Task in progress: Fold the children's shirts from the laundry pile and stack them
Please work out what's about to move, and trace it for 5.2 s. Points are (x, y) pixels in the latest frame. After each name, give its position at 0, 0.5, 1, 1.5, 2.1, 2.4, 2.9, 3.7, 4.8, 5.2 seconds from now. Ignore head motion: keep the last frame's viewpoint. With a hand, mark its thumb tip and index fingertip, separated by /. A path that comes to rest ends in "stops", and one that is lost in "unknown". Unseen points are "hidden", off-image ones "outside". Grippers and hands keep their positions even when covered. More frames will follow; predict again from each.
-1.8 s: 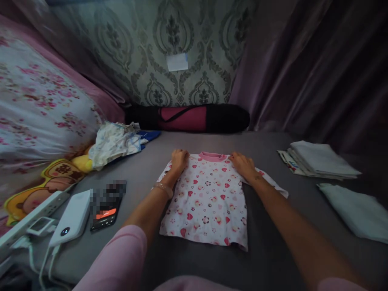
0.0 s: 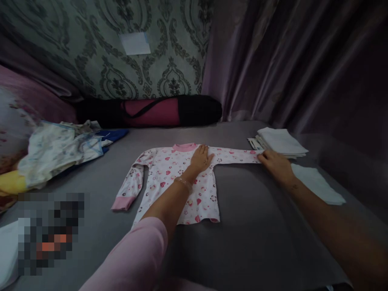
left hand: (212, 154)/(208, 147) (215, 158)/(208, 148) (217, 160)/(220, 160) (226, 152)/(227, 153) (225, 150)/(226, 149) (230, 150)/(230, 150) (239, 158)/(239, 159) (239, 152)/(238, 153) (239, 152)/(237, 152) (220, 146)/(220, 146)
right hand: (263, 159)/(257, 158) (263, 168)/(258, 169) (229, 154)/(230, 155) (234, 164)/(233, 162) (233, 168)/(232, 170) (234, 169)/(232, 169) (240, 168)/(237, 168) (255, 158)/(254, 161) (269, 162)/(270, 161) (264, 159)/(263, 162)

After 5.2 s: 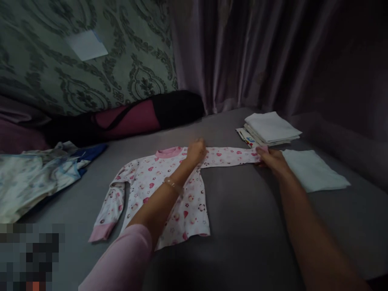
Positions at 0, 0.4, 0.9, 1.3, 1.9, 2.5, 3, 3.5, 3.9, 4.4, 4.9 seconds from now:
pink patterned long-sleeve children's shirt: (169, 192) (169, 191) (170, 192) (175, 189) (174, 191) (173, 189) (177, 187) (176, 188) (174, 189) (173, 191) (176, 192)
left hand: (205, 144)/(206, 144) (205, 158)/(199, 149) (210, 161)/(200, 148) (186, 160)/(186, 148) (105, 211)/(101, 212) (53, 189)/(51, 191) (61, 174)/(63, 172) unknown
right hand: (256, 150)/(255, 153) (267, 147)/(268, 151) (258, 149)/(259, 142) (198, 159)/(204, 149) unknown

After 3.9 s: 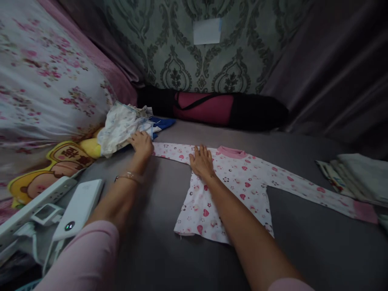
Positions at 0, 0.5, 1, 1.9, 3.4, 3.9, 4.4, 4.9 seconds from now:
left hand: (154, 139)/(147, 136) (218, 159)/(224, 156) (222, 149)/(220, 148) (221, 144)/(218, 145) (179, 204)/(178, 198) (172, 223)/(181, 208) (264, 188)/(265, 190) (271, 171)/(268, 175)
right hand: (191, 154)/(196, 146) (235, 167)/(238, 158) (246, 153)/(244, 150) (246, 148)/(245, 149) (295, 233)/(285, 222) (290, 254)/(275, 236) (274, 226)/(277, 240) (273, 228)/(275, 238)

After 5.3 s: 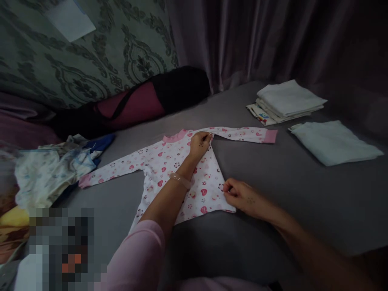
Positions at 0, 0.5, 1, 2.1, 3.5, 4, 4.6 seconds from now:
pink patterned long-sleeve children's shirt: (181, 173) (179, 175) (179, 176) (182, 178) (187, 172) (176, 179) (173, 181)
left hand: (210, 135)/(212, 139) (210, 133)/(214, 137) (203, 137)/(208, 132) (208, 139)/(207, 141) (194, 138)/(196, 135) (132, 213)/(136, 216) (133, 208)/(138, 216)
right hand: (225, 196)/(225, 196) (229, 193)/(231, 195) (261, 132)/(269, 134) (212, 126)/(214, 124) unknown

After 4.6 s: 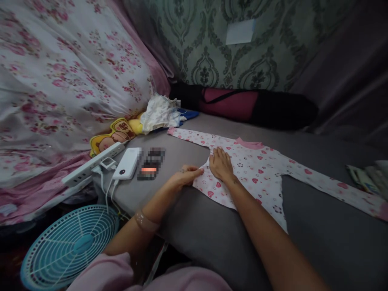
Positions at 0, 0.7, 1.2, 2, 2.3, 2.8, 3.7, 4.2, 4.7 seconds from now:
left hand: (208, 170)/(202, 178) (191, 182)/(186, 183) (232, 177)/(230, 163) (247, 156)/(247, 150) (254, 149)/(247, 149) (284, 158)/(284, 161) (292, 171)/(288, 160) (295, 171)/(289, 159) (191, 131)/(190, 129)
right hand: (211, 156)/(214, 149) (208, 157)/(213, 149) (241, 182)/(247, 171) (280, 164)/(283, 159) (282, 175)/(280, 168) (294, 178)/(286, 176) (308, 181)/(336, 186) (346, 196)/(368, 200) unknown

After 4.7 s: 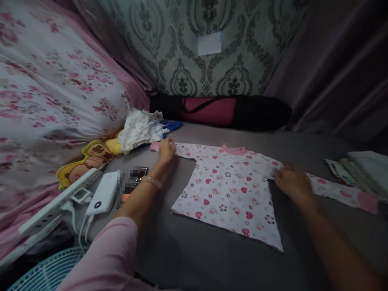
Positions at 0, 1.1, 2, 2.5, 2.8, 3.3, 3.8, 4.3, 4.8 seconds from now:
pink patterned long-sleeve children's shirt: (229, 186) (230, 186) (236, 187) (240, 189) (254, 192) (242, 188) (231, 189) stops
left hand: (174, 144)/(173, 141) (214, 150)/(217, 148) (266, 163)/(265, 156) (277, 170)/(268, 158) (274, 163)/(265, 153) (223, 144)/(225, 147) (217, 138)/(226, 150) (220, 147)/(218, 151) (214, 147)/(212, 149)

